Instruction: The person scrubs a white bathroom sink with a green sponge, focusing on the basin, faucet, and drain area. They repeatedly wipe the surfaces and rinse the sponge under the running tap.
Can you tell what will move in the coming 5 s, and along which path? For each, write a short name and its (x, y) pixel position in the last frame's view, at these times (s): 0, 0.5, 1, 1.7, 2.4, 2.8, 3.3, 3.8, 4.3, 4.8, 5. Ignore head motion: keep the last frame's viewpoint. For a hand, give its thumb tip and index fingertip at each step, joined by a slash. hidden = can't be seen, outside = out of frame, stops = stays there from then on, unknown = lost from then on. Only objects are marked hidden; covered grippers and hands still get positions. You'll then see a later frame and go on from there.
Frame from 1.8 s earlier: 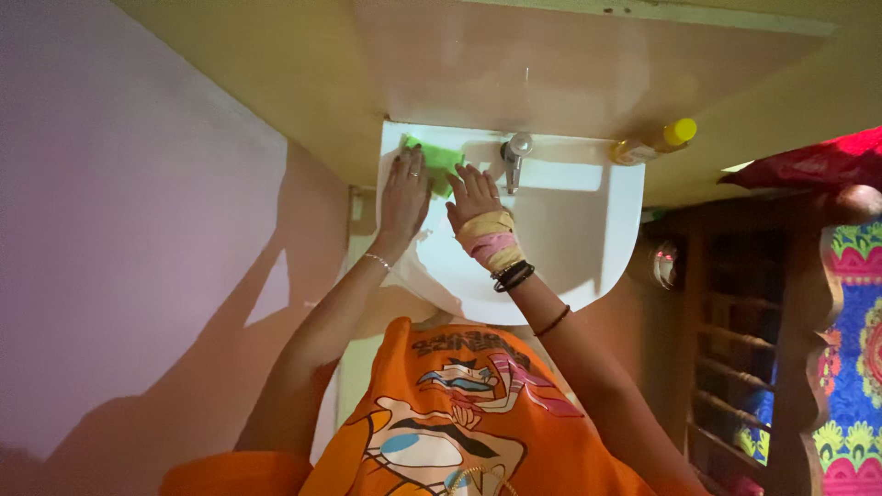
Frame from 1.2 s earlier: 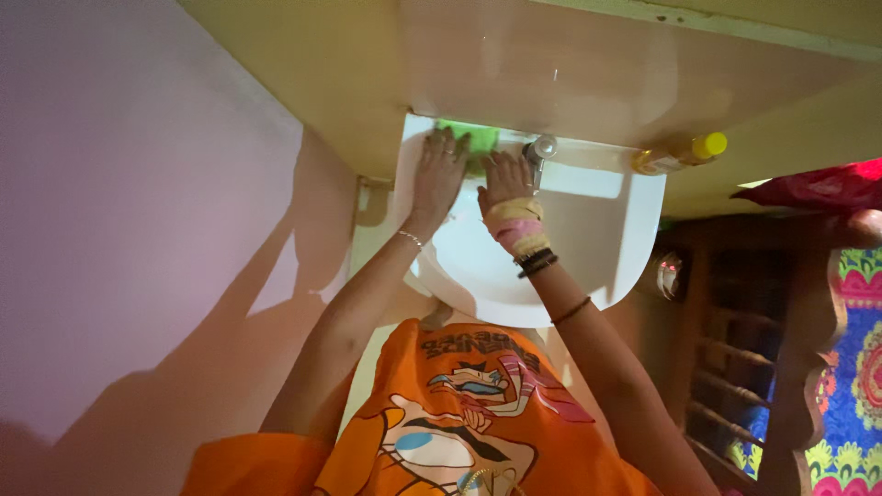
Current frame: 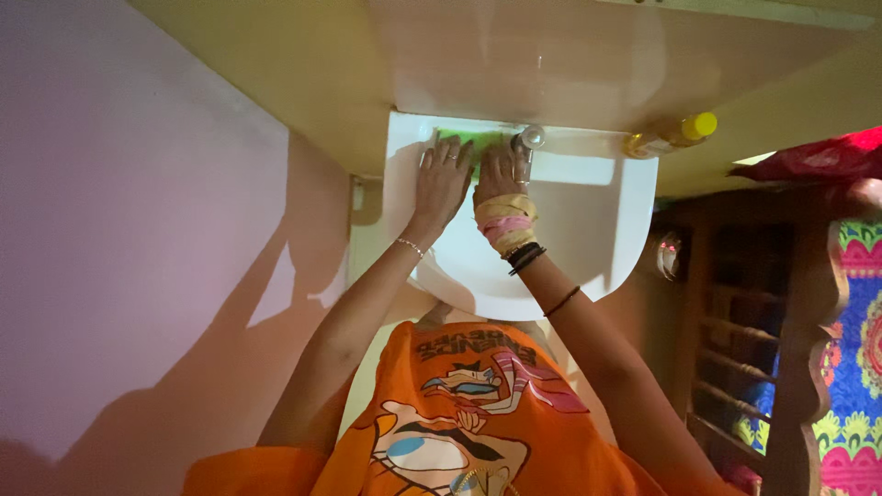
green sponge: (471, 152) (423, 142) (393, 236) (417, 299) (548, 263) (564, 187) (566, 167) (539, 260) (558, 223) (562, 146) (563, 164)
left hand: (465, 167)/(465, 143) (408, 150)/(412, 128) (383, 256)/(384, 229) (420, 318)/(419, 295) (536, 284)/(542, 259) (553, 210)/(564, 181) (555, 191)/(568, 164) (526, 291)/(542, 261) (545, 243)/(557, 215) (549, 163)/(561, 138) (546, 184)/(559, 159)
right hand: (483, 184)/(488, 148) (430, 181)/(432, 147) (409, 264)/(404, 237) (438, 325)/(436, 299) (555, 303)/(561, 270) (568, 225)/(582, 193) (570, 205)/(580, 175) (544, 300)/(552, 270) (561, 255)/(572, 227) (567, 178)/(579, 149) (567, 198)/(578, 168)

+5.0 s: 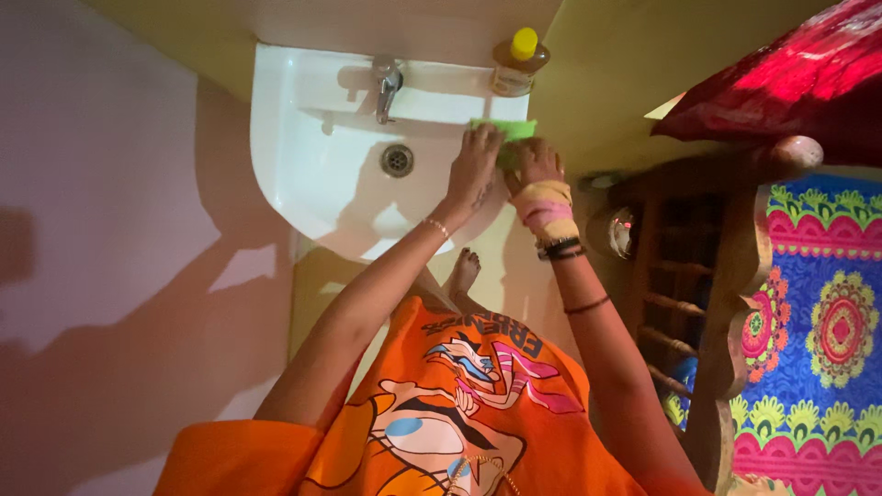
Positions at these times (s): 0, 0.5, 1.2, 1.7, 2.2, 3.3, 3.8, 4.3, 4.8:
green sponge: (503, 139) (480, 237) (357, 257) (281, 234) (307, 192) (414, 119) (347, 117) (297, 208) (312, 263)
left hand: (489, 161)/(500, 134) (460, 252)/(475, 229) (355, 282)/(356, 262) (274, 266)/(275, 234) (319, 224)/(321, 195) (398, 142)/(425, 124) (341, 136)/(341, 110) (302, 230)/(290, 208) (309, 288)/(307, 263)
right hand: (507, 174)/(516, 143) (484, 278)/(488, 245) (397, 294)/(375, 269) (306, 281)/(310, 258) (331, 243)/(328, 210) (411, 176)/(412, 135) (385, 179)/(381, 145) (336, 250)/(331, 224) (365, 300)/(344, 281)

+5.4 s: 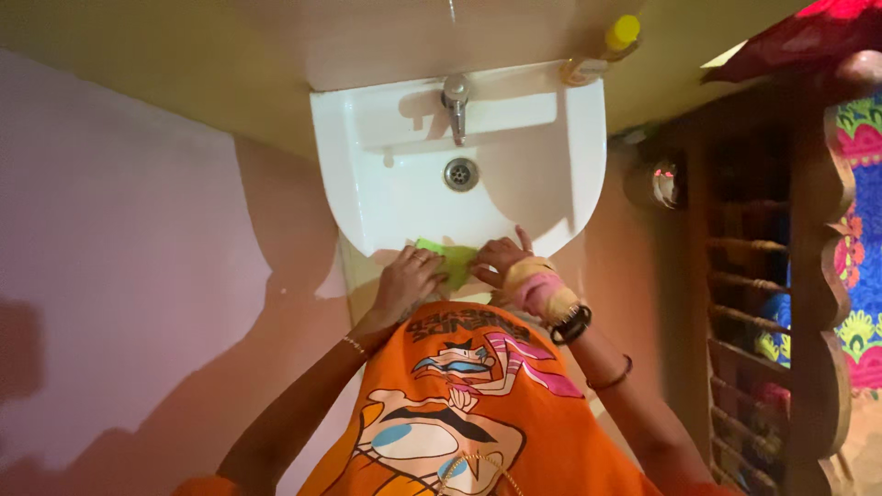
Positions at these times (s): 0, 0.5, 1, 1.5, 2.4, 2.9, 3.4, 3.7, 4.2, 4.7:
green sponge: (446, 262) (532, 236) (559, 203) (566, 153) (531, 83) (531, 108) (490, 122) (469, 101) (421, 113) (461, 96)
left hand: (440, 279)/(438, 261) (519, 252)/(519, 233) (548, 226)/(547, 205) (562, 185)/(564, 150) (527, 117)/(531, 81) (525, 150)/(530, 109) (493, 158)/(492, 123) (464, 123)/(467, 91) (414, 130)/(409, 103) (457, 112)/(446, 86)
right hand: (494, 292)/(478, 274) (529, 273)/(539, 246) (551, 244)/(567, 211) (571, 192)/(581, 157) (543, 133)/(547, 97) (541, 154)/(541, 120) (518, 175)/(512, 141) (498, 180)/(489, 154) (470, 181)/(458, 159) (470, 163)/(464, 144)

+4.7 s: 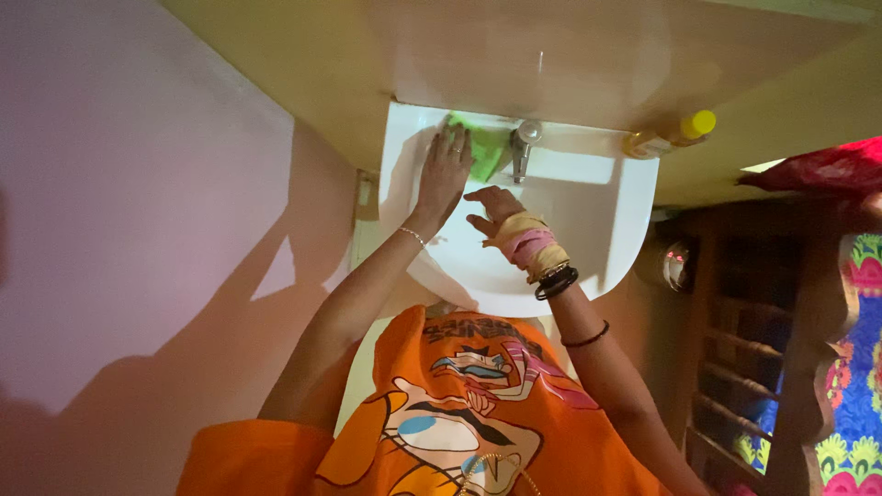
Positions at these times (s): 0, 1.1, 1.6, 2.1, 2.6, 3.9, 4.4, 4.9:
green sponge: (477, 146) (412, 140) (411, 135) (380, 249) (372, 263) (567, 271) (580, 257) (602, 172)
left hand: (469, 161)/(464, 133) (394, 153)/(391, 125) (395, 147)/(396, 122) (373, 262)/(367, 237) (373, 277)/(367, 257) (553, 280)/(555, 261) (575, 271)/(578, 249) (575, 199)/(598, 166)
right hand: (470, 218)/(468, 196) (422, 182)/(420, 145) (421, 178)/(417, 143) (398, 276)/(390, 253) (395, 291)/(388, 265) (572, 305)/(574, 280) (584, 294)/(594, 265) (611, 213)/(620, 185)

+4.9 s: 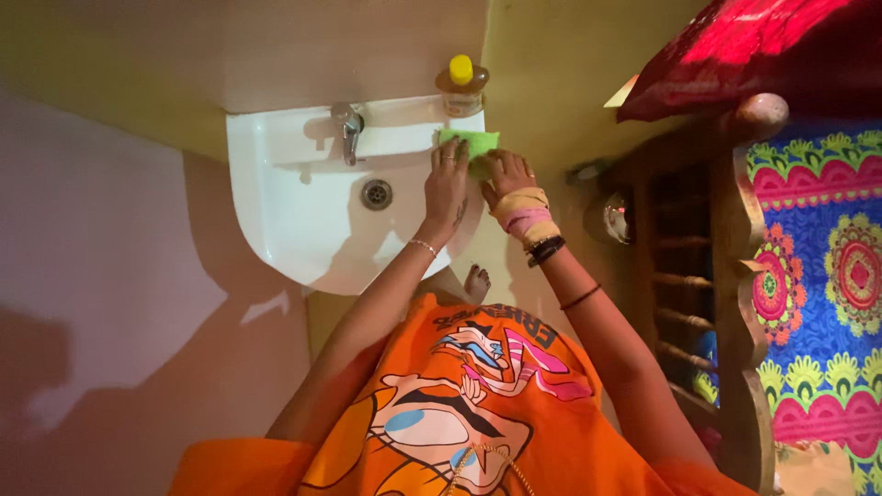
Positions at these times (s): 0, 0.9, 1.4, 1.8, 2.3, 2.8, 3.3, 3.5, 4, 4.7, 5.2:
green sponge: (467, 150) (455, 142) (431, 158) (399, 181) (350, 161) (377, 169) (365, 158) (333, 166) (304, 194) (377, 169) (346, 155)
left hand: (454, 181)/(463, 145) (441, 167)/(449, 135) (432, 197)/(423, 171) (405, 213)/(392, 181) (362, 172)/(342, 150) (384, 187)/(374, 166) (355, 180)/(358, 153) (325, 191)/(326, 166) (313, 225)/(297, 198) (368, 201)/(375, 172) (342, 182)/(339, 153)
right hand: (485, 187)/(484, 159) (462, 185)/(472, 151) (451, 190)/(450, 159) (426, 214)/(419, 190) (404, 230)/(396, 224) (392, 216)/(382, 195) (387, 205)/(389, 171) (358, 211)/(356, 177) (335, 229)/(323, 196) (384, 199)/(385, 165) (372, 195)/(370, 157)

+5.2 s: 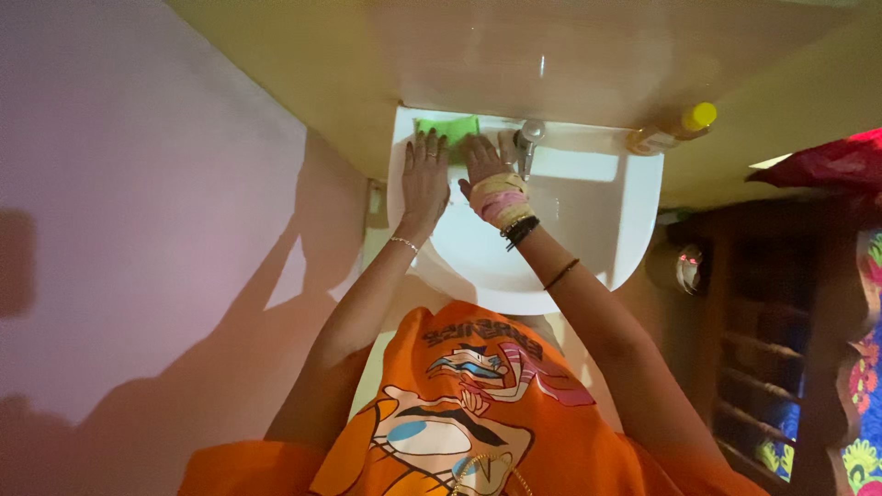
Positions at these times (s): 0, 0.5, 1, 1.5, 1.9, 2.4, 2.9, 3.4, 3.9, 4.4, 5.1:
green sponge: (446, 139) (409, 151) (406, 226) (421, 165) (411, 234) (411, 269) (472, 284) (547, 244) (571, 170) (584, 161) (599, 158)
left hand: (437, 165)/(441, 136) (409, 184)/(398, 155) (399, 256)/(396, 227) (411, 193)/(406, 163) (397, 258)/(400, 234) (407, 293)/(408, 268) (461, 308)/(467, 284) (533, 276)/(539, 252) (559, 199)/(563, 174) (548, 190)/(570, 162) (570, 178)/(589, 154)
right hand: (462, 184)/(469, 146) (423, 196)/(424, 159) (420, 258)/(418, 229) (424, 197)/(427, 169) (416, 268)/(420, 235) (432, 303)/(423, 287) (490, 320)/(490, 293) (554, 287)/(564, 251) (576, 207)/(581, 176) (581, 202)/(592, 172) (596, 192)/(608, 165)

